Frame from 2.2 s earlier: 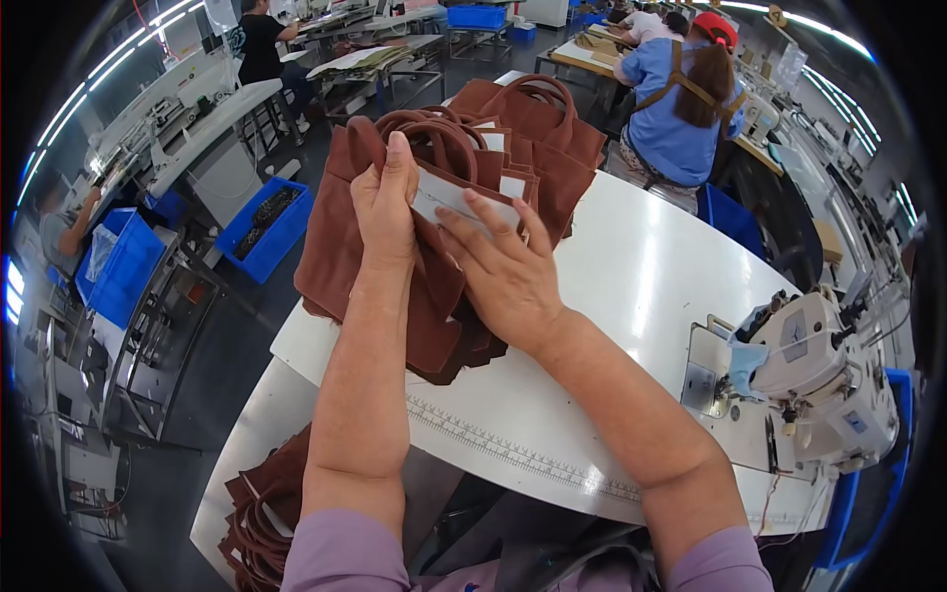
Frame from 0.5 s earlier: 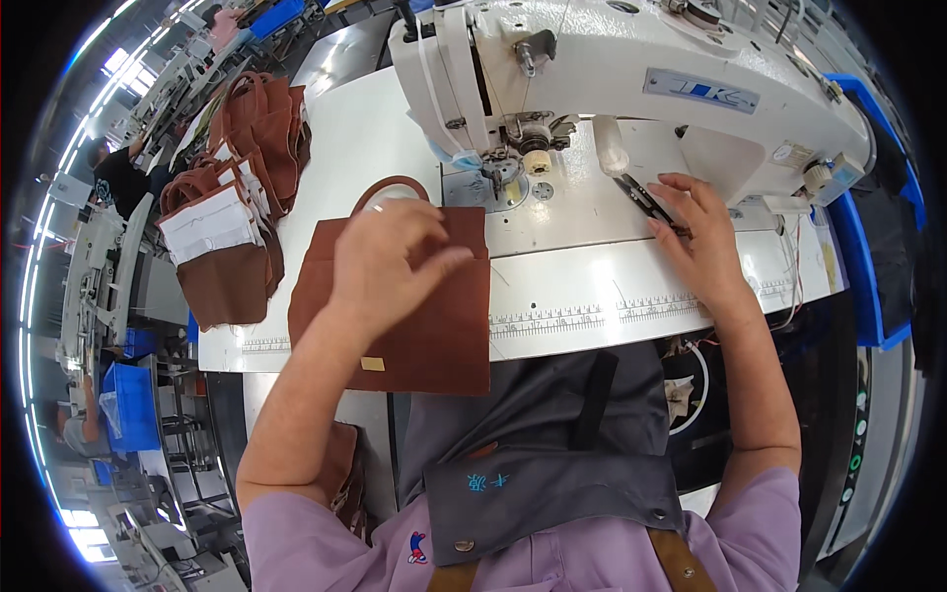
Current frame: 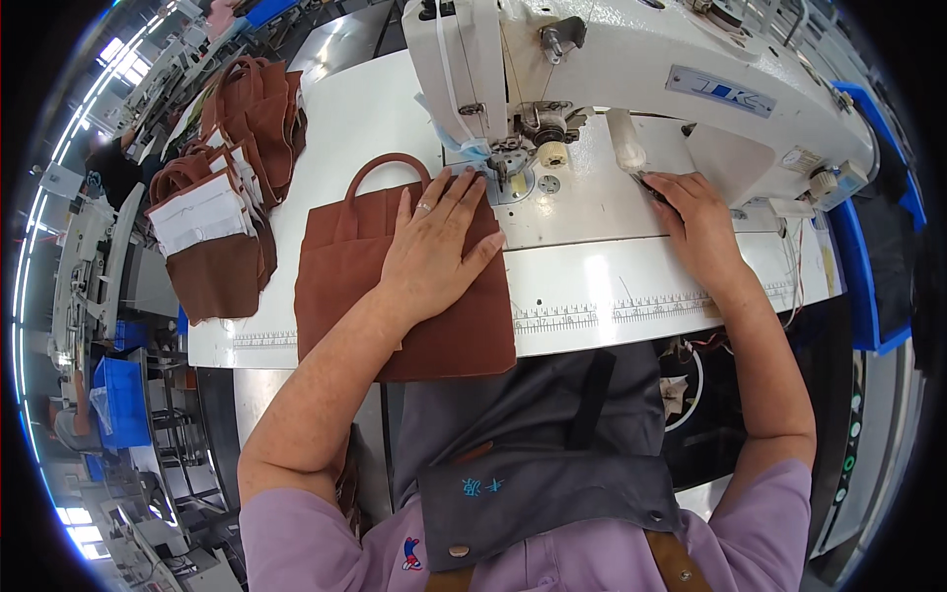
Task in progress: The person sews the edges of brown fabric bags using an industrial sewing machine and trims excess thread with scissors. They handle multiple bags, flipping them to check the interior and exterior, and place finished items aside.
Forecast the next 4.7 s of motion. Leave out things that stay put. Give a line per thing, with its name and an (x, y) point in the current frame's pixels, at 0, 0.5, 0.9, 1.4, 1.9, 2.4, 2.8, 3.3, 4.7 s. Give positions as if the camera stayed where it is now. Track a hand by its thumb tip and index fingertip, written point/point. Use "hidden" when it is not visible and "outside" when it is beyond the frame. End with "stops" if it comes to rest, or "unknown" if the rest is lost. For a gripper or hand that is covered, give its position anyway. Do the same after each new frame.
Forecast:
brown fabric bag with handles: (400, 284) (405, 296) (405, 292) (408, 288) (416, 274) (414, 277) (413, 278) (410, 277) (416, 246)
black thread snips: (656, 194) (636, 204) (537, 225) (523, 244) (525, 211) (522, 210) (520, 218) (519, 219) (543, 203)
left hand: (494, 235)/(475, 180) (492, 257)/(483, 235) (490, 252)/(478, 244) (486, 265)/(479, 258) (488, 229)/(481, 224) (489, 232)/(478, 228) (491, 232)/(486, 221) (492, 274)/(492, 228) (498, 222)/(494, 185)
right hand: (662, 205)/(650, 180) (644, 208)/(637, 195) (532, 237)/(532, 219) (533, 256)/(535, 246) (532, 225)/(542, 216) (532, 228)/(542, 217) (530, 232)/(537, 220) (530, 233)/(531, 220) (544, 211)/(519, 188)

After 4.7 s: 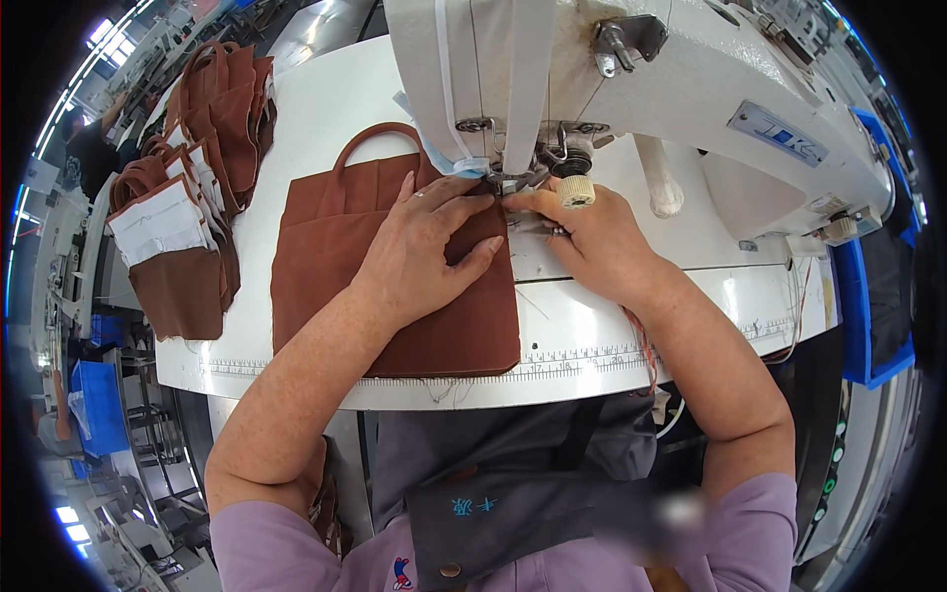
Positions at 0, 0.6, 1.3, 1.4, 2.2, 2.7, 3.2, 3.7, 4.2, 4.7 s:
black thread snips: (545, 226) (534, 244) hidden hidden hidden hidden (534, 220) (512, 234) (511, 240) (507, 232)
left hand: (488, 242)/(485, 198) (485, 236)/(484, 192) (490, 233)/(483, 189) (489, 231)/(482, 187) (486, 240)/(481, 193) (484, 229)/(477, 186) (483, 354)/(486, 273) (477, 348)/(488, 261) (453, 292)/(478, 236) (409, 287)/(437, 238)
right hand: (541, 230)/(515, 203) (537, 247)/(508, 206) (563, 173)/(559, 168) (567, 161)/(566, 166) (570, 142)/(557, 168) (544, 194)/(550, 188) (536, 228)/(545, 207) (519, 240)/(532, 225) stops

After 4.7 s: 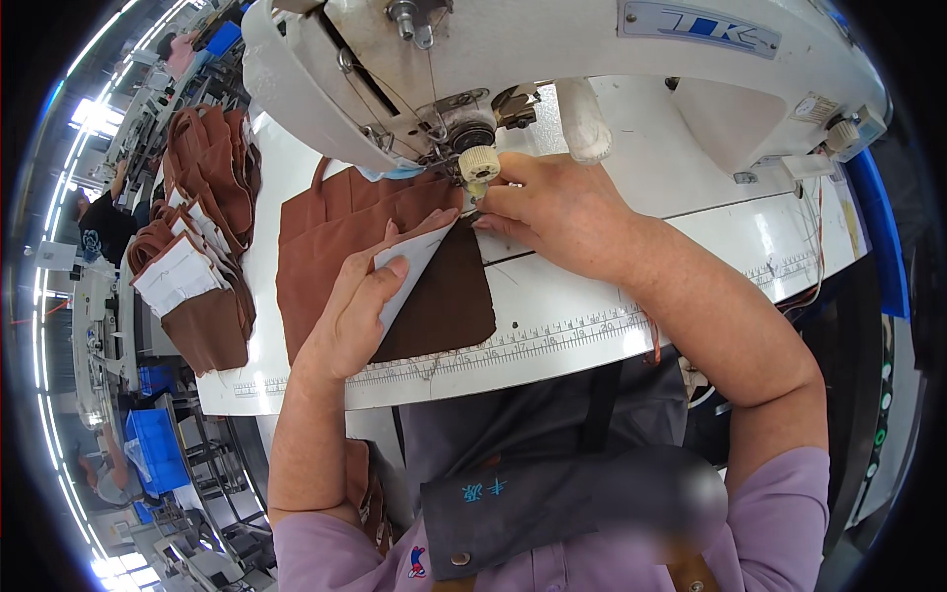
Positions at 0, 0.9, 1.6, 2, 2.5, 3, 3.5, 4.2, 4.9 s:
brown fabric bag with handles: (373, 263) (378, 268) (381, 270) (375, 265) (375, 253) (365, 221) stops
black thread snips: (476, 218) (485, 221) (488, 220) (529, 234) (522, 249) (520, 221) (529, 236) (533, 265) (520, 271)
left hand: (393, 289)/(414, 238) (479, 329)/(470, 238) (481, 315)/(472, 230) (487, 320)/(474, 233) (484, 309)/(468, 225) (468, 258)/(461, 192) (464, 283)/(463, 262) (460, 275)/(462, 264) (454, 274)/(458, 258)
right hand: (492, 225)/(503, 208) (503, 230)/(512, 215) (498, 227)/(516, 213) (523, 243)/(499, 216) (532, 247)/(487, 214) (529, 226)/(494, 192) (523, 240)/(497, 221) (515, 261)/(491, 252) (505, 254)/(490, 243)

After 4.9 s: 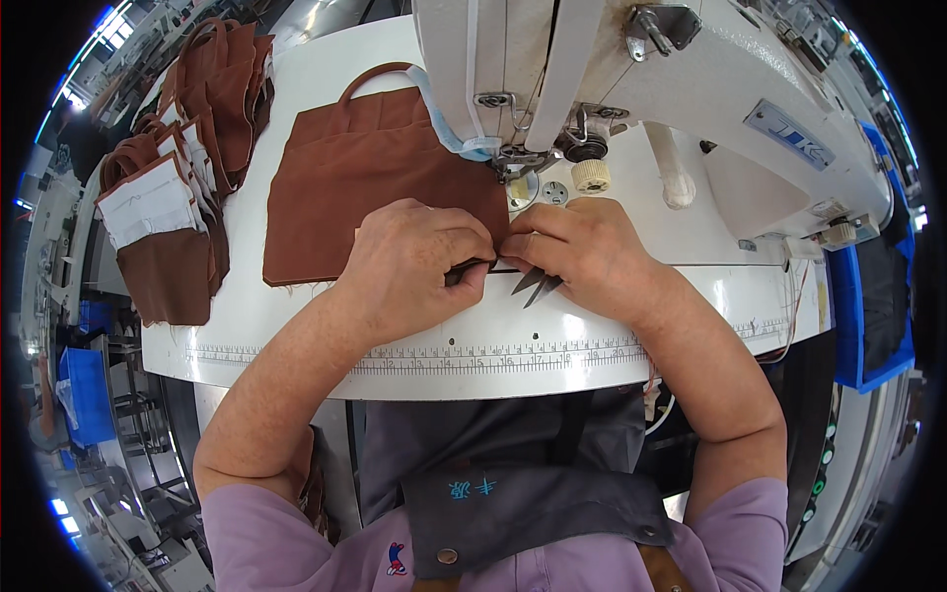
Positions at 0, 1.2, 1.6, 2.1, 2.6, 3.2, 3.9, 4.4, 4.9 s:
brown fabric bag with handles: (385, 186) (382, 186) (384, 186) (385, 184) (386, 183) (386, 186) (374, 151) (363, 167) (379, 294)
black thread snips: (539, 283) (538, 282) (543, 275) (544, 268) (541, 276) (543, 282) (545, 241) (553, 235) (546, 233)
left hand: (470, 271)/(480, 255) (443, 258)/(473, 240) (456, 264)/(479, 239) (455, 256)/(475, 236) (460, 256)/(478, 240) (437, 264)/(491, 253) (451, 206)/(494, 201) (450, 205)/(488, 181) (472, 268)/(492, 206)
right hand: (525, 263)/(516, 248) (515, 264)/(514, 248) (526, 258)/(514, 242) (524, 248)/(512, 221) (527, 247)/(516, 234) (527, 266)/(518, 254) (551, 246)/(515, 199) (544, 239)/(523, 201) (546, 236)/(511, 195)

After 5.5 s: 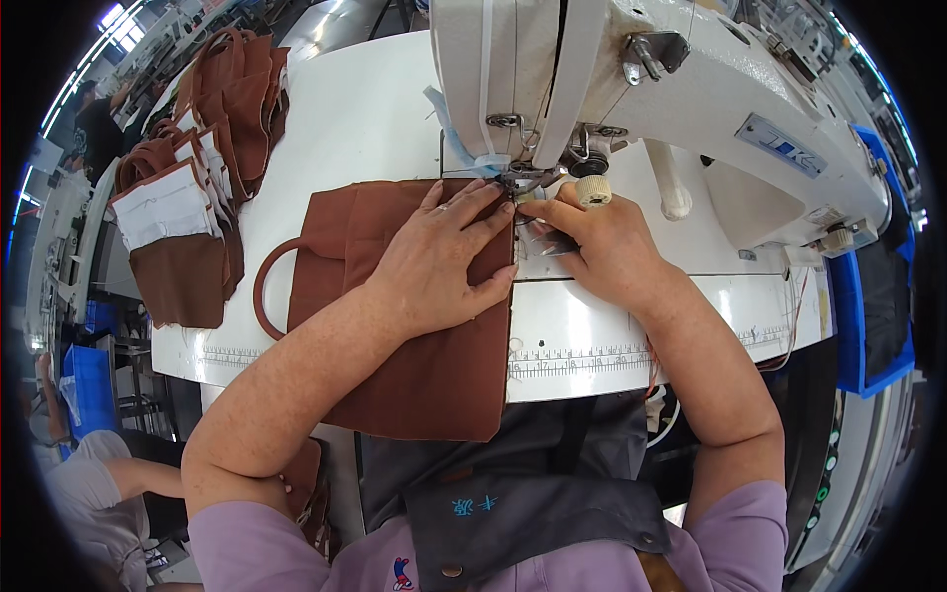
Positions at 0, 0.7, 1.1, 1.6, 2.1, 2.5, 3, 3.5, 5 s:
black thread snips: (556, 243) (638, 221) (708, 246) stops
left hand: (501, 270)/(506, 207) (536, 330)/(525, 235) (512, 411)/(511, 334) (487, 407)/(504, 366) (471, 405)/(499, 380) (465, 399)/(483, 375) (490, 422)/(510, 392) (469, 411)/(495, 398) (488, 417)/(500, 407)
right hand: (553, 248)/(526, 209) (616, 231)/(622, 194) (658, 328)/(660, 305) (519, 417)/(506, 392) (507, 413)/(495, 409) (501, 409)/(507, 432) (502, 412)/(507, 438) (515, 415)/(503, 440) (504, 422)/(497, 423)

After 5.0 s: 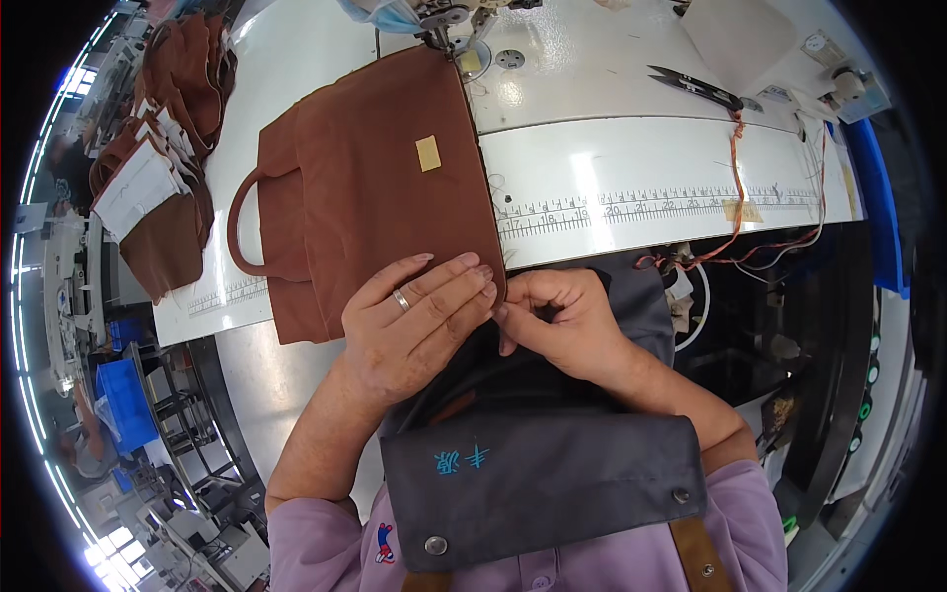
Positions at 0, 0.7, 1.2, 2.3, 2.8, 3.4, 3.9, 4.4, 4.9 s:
brown fabric bag with handles: (379, 192) (357, 191) (366, 189) (351, 121) (340, 75) (323, 89) (314, 105) (321, 140) (347, 187)
left hand: (470, 307)/(482, 291) (422, 277)/(429, 252) (419, 323)/(448, 270) (415, 204)/(475, 183) (396, 136)/(458, 114) (401, 118)/(446, 81) (393, 131)/(450, 80) (418, 135)/(440, 74) (451, 155)/(452, 99)
right hand: (491, 311)/(486, 314) (504, 300)/(494, 284) (517, 306)/(515, 298) (506, 190)/(503, 174) (495, 116)/(484, 100) (497, 102)/(481, 77) stops

